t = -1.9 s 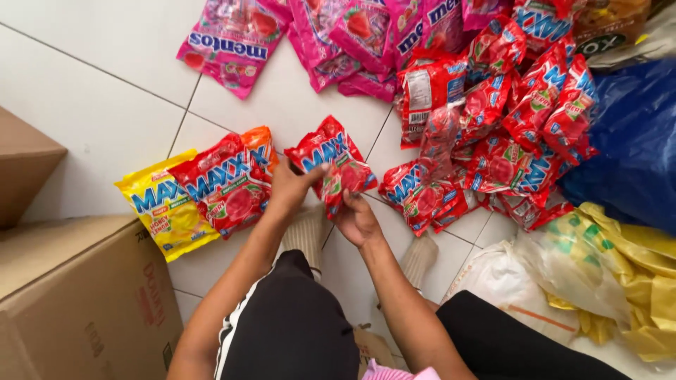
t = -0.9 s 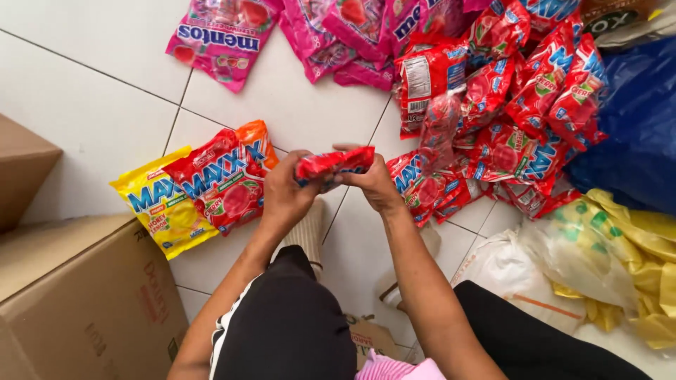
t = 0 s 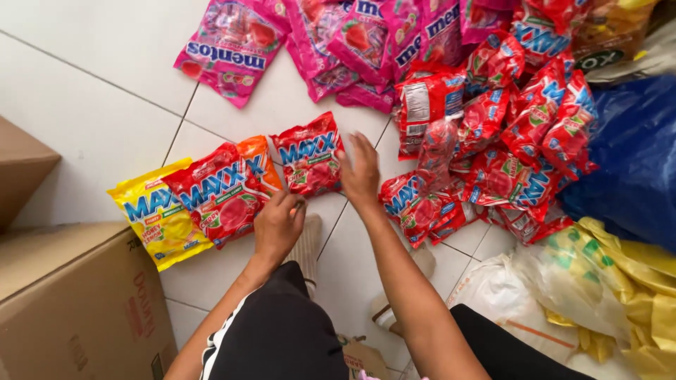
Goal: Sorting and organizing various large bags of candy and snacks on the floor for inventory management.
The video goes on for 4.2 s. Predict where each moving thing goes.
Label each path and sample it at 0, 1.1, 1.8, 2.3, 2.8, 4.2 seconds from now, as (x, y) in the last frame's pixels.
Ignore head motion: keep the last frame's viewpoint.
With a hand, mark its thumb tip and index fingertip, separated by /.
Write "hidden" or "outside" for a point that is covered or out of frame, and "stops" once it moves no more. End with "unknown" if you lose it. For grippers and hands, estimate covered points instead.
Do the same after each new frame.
red Maxx candy bag: (215, 194) (235, 192) (301, 152) (294, 154) (307, 167) (307, 167)
red Maxx candy bag: (414, 206) (414, 206) (414, 206) (414, 206) (408, 200) (338, 196)
left hand: (305, 204)/(297, 196) (208, 170)/(204, 174) (267, 121)/(257, 114) (260, 137)/(257, 135) (312, 214)/(304, 195) (319, 203)/(334, 188)
right hand: (340, 153)/(352, 135) (279, 204)/(282, 191) (342, 165)/(356, 149) (322, 169)/(337, 148) (389, 218)/(410, 199) (376, 193)/(387, 167)

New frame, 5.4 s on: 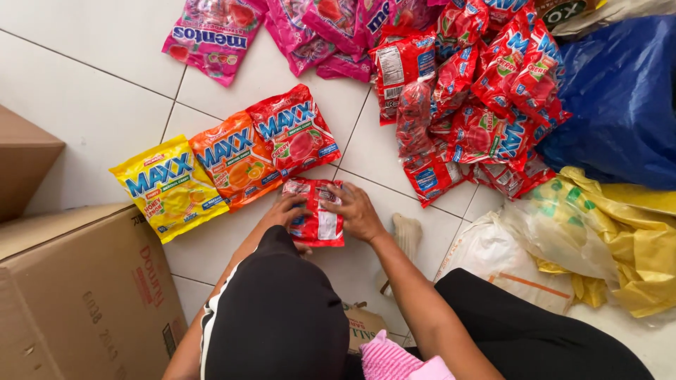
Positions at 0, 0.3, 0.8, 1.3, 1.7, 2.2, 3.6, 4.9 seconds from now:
red Maxx candy bag: (315, 212) (314, 173) (294, 127) (294, 124) (294, 124) (294, 124) hidden hidden
red Maxx candy bag: (433, 173) (433, 173) (433, 173) (433, 173) (433, 173) (433, 173) (306, 156) (267, 142)
left hand: (305, 249)/(309, 214) (293, 189)/(284, 171) (249, 108)/(243, 110) (302, 139)/(279, 109) (305, 140)/(280, 112) (306, 144)/(283, 116) (292, 168)/(296, 151) (314, 141)/(305, 113)
right hand: (336, 214)/(322, 203) (341, 169)/(345, 176) (325, 141)/(327, 116) (300, 155)/(311, 124) (303, 159)/(314, 127) (348, 199)/(359, 176) (350, 151)/(356, 132) (326, 150)/(321, 133)

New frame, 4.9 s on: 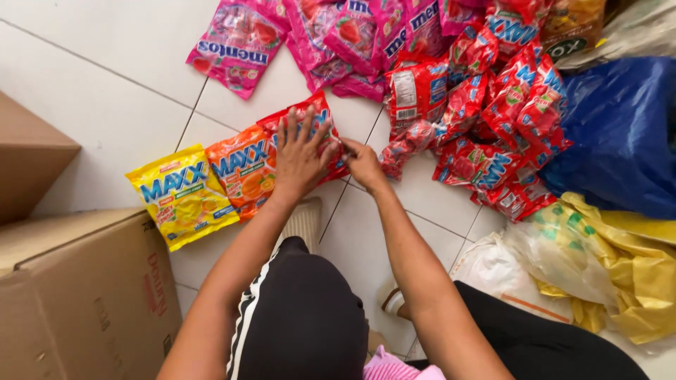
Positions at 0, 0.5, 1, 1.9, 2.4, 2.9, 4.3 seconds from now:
red Maxx candy bag: (304, 137) (320, 129) (331, 127) (331, 127) (331, 127) (331, 127) hidden
small clear pack of red candies: (407, 147) (407, 147) (407, 145) (352, 125) (351, 116) stops
red Maxx candy bag: (416, 94) (416, 94) (416, 94) (416, 94) (428, 96) (339, 150) (304, 129)
left hand: (335, 144)/(328, 117) (338, 152)/(329, 119) (335, 156)/(325, 125) (336, 156)/(326, 124) (337, 155)/(326, 122) (343, 172)/(337, 148) (335, 133)/(327, 106)
right hand: (342, 155)/(337, 138) (343, 158)/(346, 150) (390, 153)/(414, 151) (370, 158)/(375, 145) (441, 118)/(437, 115) (383, 141)/(397, 128) (337, 144)/(341, 124)

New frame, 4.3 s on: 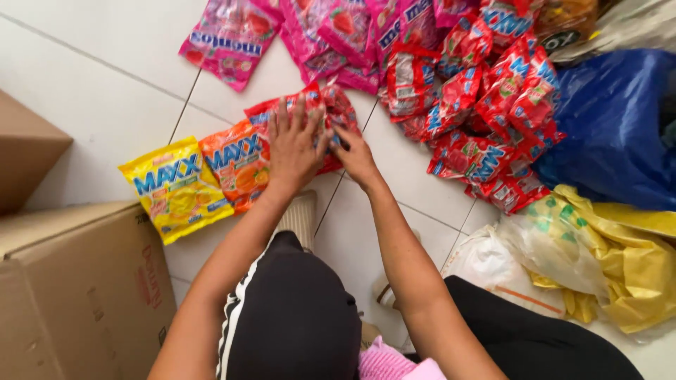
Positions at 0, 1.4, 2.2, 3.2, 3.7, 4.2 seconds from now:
red Maxx candy bag: (296, 129) (299, 131) (299, 131) (299, 131) (304, 136) (294, 76)
small clear pack of red candies: (414, 127) (378, 122) (367, 116) stops
red Maxx candy bag: (410, 80) (410, 80) (401, 83) (396, 179) (404, 209) (361, 197)
left hand: (327, 133)/(318, 106) (331, 140)/(322, 111) (331, 139)/(324, 108) (366, 158)/(372, 146) (288, 160)/(260, 161) (294, 95)/(280, 93)
right hand: (330, 143)/(333, 123) (390, 121)/(401, 108) (402, 68)/(423, 24) (405, 165)/(424, 131) (433, 189)/(406, 187) (369, 209)/(385, 185)

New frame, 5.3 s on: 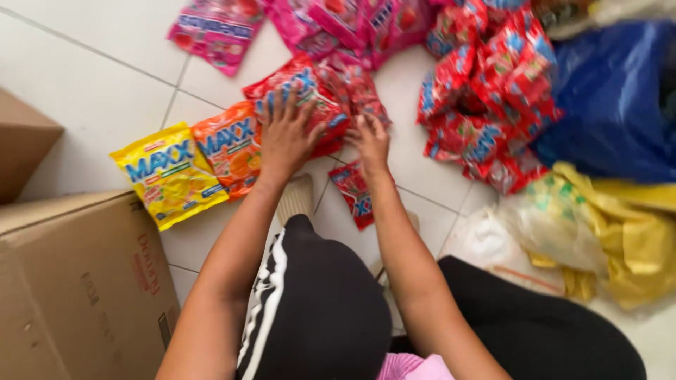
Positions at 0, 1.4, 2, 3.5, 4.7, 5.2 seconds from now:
red Maxx candy bag: (299, 103) (285, 105) stops
red Maxx candy bag: (356, 192) (380, 123) (353, 96) (344, 78) (344, 78) hidden
red Maxx candy bag: (445, 84) (445, 84) (445, 84) (415, 88) (365, 120) (344, 89)
left hand: (324, 125)/(312, 98) (349, 147)/(340, 146) (332, 133)/(323, 98) (356, 142)/(355, 124) (341, 122)/(334, 127) (325, 101)/(310, 73)
right hand: (362, 119)/(361, 112) (399, 144)/(408, 121) (372, 116)/(374, 85) (426, 101)/(431, 93) (376, 122)/(381, 104) (333, 86)/(345, 50)

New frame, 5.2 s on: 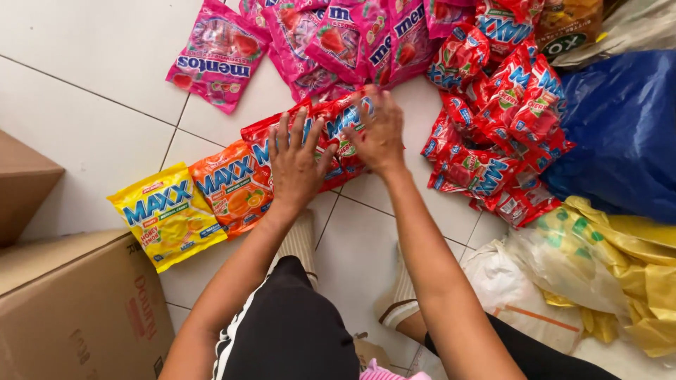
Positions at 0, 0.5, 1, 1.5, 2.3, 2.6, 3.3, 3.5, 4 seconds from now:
red Maxx candy bag: (354, 129) (371, 121) (371, 121) (371, 121) (371, 121) hidden hidden hidden hidden
red Maxx candy bag: (473, 170) (473, 170) (473, 170) (487, 176) (467, 164) (458, 141) (415, 128) (426, 128) (426, 128)
left hand: (334, 148)/(318, 121) (339, 162)/(323, 126) (416, 161)/(415, 133) (481, 176)/(480, 150) (472, 153)/(467, 138) (440, 124)/(432, 125) (417, 157)/(420, 113) (420, 158)/(418, 111) (463, 194)/(475, 165)
right hand: (342, 128)/(356, 93) (333, 139)/(332, 114) (515, 155)/(519, 142) (493, 181)/(505, 176) (477, 164)/(473, 146) (491, 136)/(478, 133) (407, 163)/(397, 163) (424, 176)/(420, 172) (471, 171)/(449, 180)

